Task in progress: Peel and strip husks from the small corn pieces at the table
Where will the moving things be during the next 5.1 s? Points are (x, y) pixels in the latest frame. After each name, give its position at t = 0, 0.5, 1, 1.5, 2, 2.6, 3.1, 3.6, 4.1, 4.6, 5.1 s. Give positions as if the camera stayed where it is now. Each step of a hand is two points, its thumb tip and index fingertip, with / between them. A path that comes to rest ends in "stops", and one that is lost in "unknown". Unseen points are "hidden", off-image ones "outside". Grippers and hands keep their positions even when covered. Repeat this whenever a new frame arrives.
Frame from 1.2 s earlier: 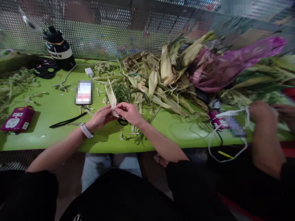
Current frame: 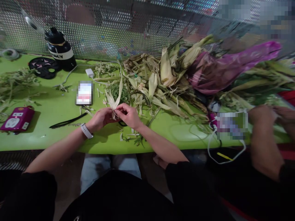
pale corn husk bunch: (114, 102) (113, 101) (112, 100) (133, 99) (128, 98) (123, 105) (119, 95) (120, 105) (96, 109) (96, 110) (104, 114)
black-handled scissors: (122, 122) (122, 122) (122, 122) (122, 122) (122, 122) (122, 122) (122, 122) (120, 120) (118, 118) (119, 117) (125, 120)
left hand: (113, 112)/(116, 112) (112, 112)/(116, 111) (114, 109)/(117, 111) (119, 113)/(120, 117) (114, 106)/(113, 106) (111, 105)/(111, 106) (119, 96)/(118, 92) unknown
right hand: (114, 111)/(115, 111) (114, 112)/(115, 112) (118, 107)/(119, 106) (120, 104)/(114, 107) (134, 91)/(133, 93) (137, 93)/(134, 83) (125, 102)/(122, 107) (119, 107)/(117, 113) (124, 122)/(124, 117) (126, 123)/(127, 119) (118, 109)/(114, 107)

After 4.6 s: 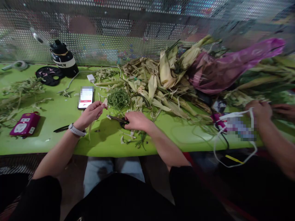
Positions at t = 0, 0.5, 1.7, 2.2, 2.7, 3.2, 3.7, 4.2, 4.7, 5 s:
pale corn husk bunch: (97, 114) (103, 118) (119, 113) (119, 113) (118, 113) (117, 114) (117, 113) (115, 110) stops
left hand: (105, 106)/(106, 109) (110, 101)/(113, 100) (120, 96)/(123, 94) (117, 96)/(120, 93) (116, 95)/(119, 93) (114, 94)/(118, 93) (112, 94)/(115, 92) stops
right hand: (126, 125)/(127, 122) (117, 113)/(114, 110) (121, 113)/(121, 110) (121, 111)/(120, 110) (119, 112)/(119, 111) (120, 114)/(118, 114) (117, 112)/(119, 113) (117, 110)/(119, 107) (114, 115)/(117, 107) (113, 118)/(115, 116)

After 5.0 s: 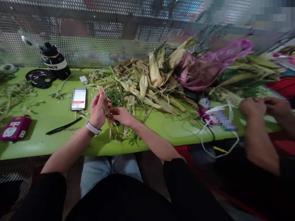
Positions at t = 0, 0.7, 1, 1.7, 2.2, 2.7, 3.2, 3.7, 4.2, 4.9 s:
pale corn husk bunch: (106, 109) (102, 106) (96, 100) (108, 92) (107, 86) (119, 94) (123, 90) (115, 92) (107, 94) (100, 91)
left hand: (103, 92)/(106, 91) (94, 88)/(98, 86) (88, 86)/(91, 84) (107, 97)/(111, 101) (117, 103)/(118, 103) (118, 109)/(118, 111) (115, 110)/(115, 113) (110, 107)/(111, 109) (105, 103)/(108, 106) (101, 99)/(103, 101)
right hand: (106, 117)/(108, 115) (105, 114)/(108, 118) (106, 113)/(104, 118) (111, 105)/(112, 110) (111, 105)/(109, 108) (114, 100)/(109, 106) (113, 100)/(111, 106) (117, 97)/(116, 99) (133, 101)/(131, 100) (130, 110)/(130, 111)

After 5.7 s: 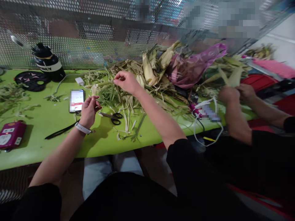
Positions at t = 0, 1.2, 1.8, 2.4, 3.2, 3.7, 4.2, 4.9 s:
pale corn husk bunch: (95, 91) (96, 91) (103, 98) (85, 98) (77, 101) (76, 102) (77, 100) (106, 98)
black-handled scissors: (113, 117) (113, 117) (113, 117) (111, 119) (101, 114) (99, 113) (109, 118) (116, 118)
left hand: (96, 96)/(98, 98) (96, 96)/(97, 99) (96, 101)/(97, 103) (69, 99)/(74, 102) (60, 104)/(64, 108) (59, 105)/(63, 109) (60, 105)/(64, 107) (101, 101)/(102, 105)
right hand: (113, 81)/(113, 82) (108, 89)/(99, 85) (112, 94)/(107, 90) (119, 124)/(119, 121) (102, 111)/(106, 120) (100, 110)/(105, 120) (106, 121)/(111, 119) (108, 111)/(105, 110)

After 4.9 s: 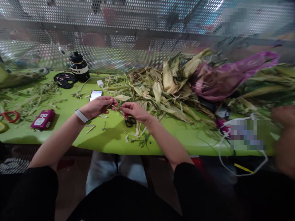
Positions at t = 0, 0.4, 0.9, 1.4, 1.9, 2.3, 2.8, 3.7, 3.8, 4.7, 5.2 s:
pale corn husk bunch: (121, 98) (124, 97) (126, 100) (128, 104) (127, 100) (127, 106) (127, 111) (129, 106) (128, 101) (127, 101) (127, 105)
left hand: (115, 100)/(116, 104) (118, 101)/(119, 104) (119, 106)/(120, 109) (120, 109)/(121, 113) (117, 105)/(120, 107) (123, 110)/(123, 112) (125, 114)/(123, 118) (125, 110)/(126, 113) (123, 107)/(125, 108) (119, 105)/(119, 108) (122, 107)/(120, 112)
right hand: (120, 110)/(118, 109) (125, 106)/(125, 102) (124, 109)/(125, 111) (132, 99)/(134, 102) (129, 106)/(130, 109) (125, 108)/(126, 110) (125, 104)/(127, 108) (130, 100)/(130, 97) (131, 101)/(130, 100) (121, 112)/(120, 113) (126, 107)/(123, 108)

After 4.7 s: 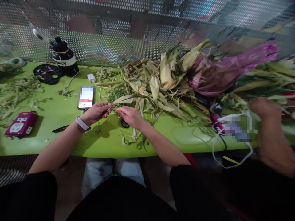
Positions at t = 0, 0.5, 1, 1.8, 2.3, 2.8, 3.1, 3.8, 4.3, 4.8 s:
pale corn husk bunch: (122, 100) (122, 105) (124, 113) (122, 114) (122, 104) (125, 101) (121, 104) (120, 106) (120, 111) (125, 101)
left hand: (113, 105)/(114, 108) (117, 107)/(115, 113) (122, 115)/(121, 119) (120, 121)/(122, 124) (116, 107)/(117, 109) (116, 109)/(117, 110) (114, 106)/(115, 108) (116, 109)/(116, 112) (120, 118)/(120, 121) (115, 108)/(115, 109)
right hand: (116, 113)/(114, 114) (121, 108)/(118, 109) (124, 105)/(121, 105) (118, 108)/(119, 112) (123, 109)/(122, 110) (116, 112)/(113, 110) (117, 114)/(117, 116) (116, 113)/(117, 114) (118, 110)/(117, 108) (116, 112)/(115, 104)

